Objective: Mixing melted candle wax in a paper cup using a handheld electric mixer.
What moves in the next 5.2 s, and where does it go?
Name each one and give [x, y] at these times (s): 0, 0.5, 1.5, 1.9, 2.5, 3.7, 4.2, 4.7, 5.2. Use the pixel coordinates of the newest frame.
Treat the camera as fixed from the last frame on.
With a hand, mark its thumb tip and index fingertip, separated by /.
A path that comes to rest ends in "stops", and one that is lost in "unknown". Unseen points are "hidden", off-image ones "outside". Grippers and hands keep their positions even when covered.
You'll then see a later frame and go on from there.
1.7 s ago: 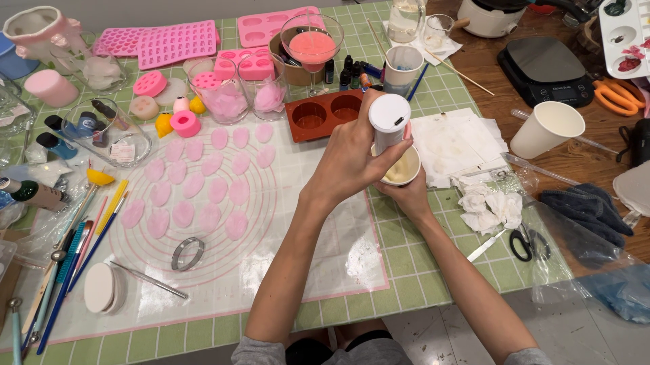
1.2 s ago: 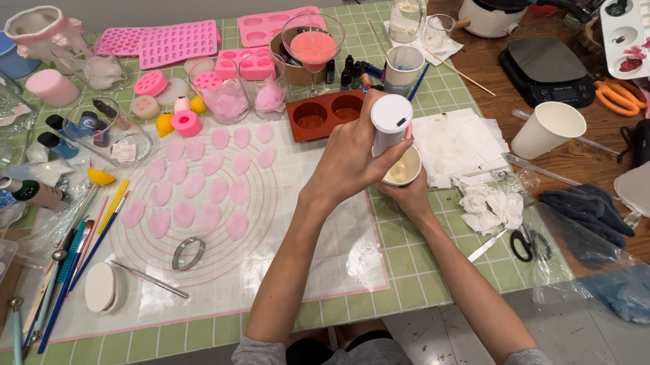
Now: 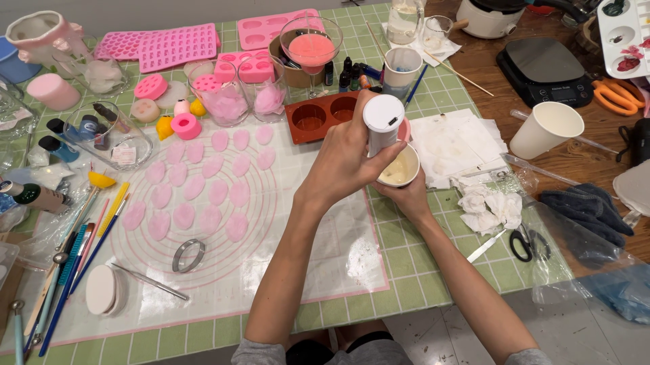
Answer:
left hand: [404, 145]/[379, 90] [405, 145]/[376, 87] [409, 144]/[384, 94] [406, 143]/[376, 84] [403, 139]/[367, 74] [406, 140]/[381, 92] [407, 138]/[383, 95] [408, 143]/[387, 101] [410, 144]/[388, 103]

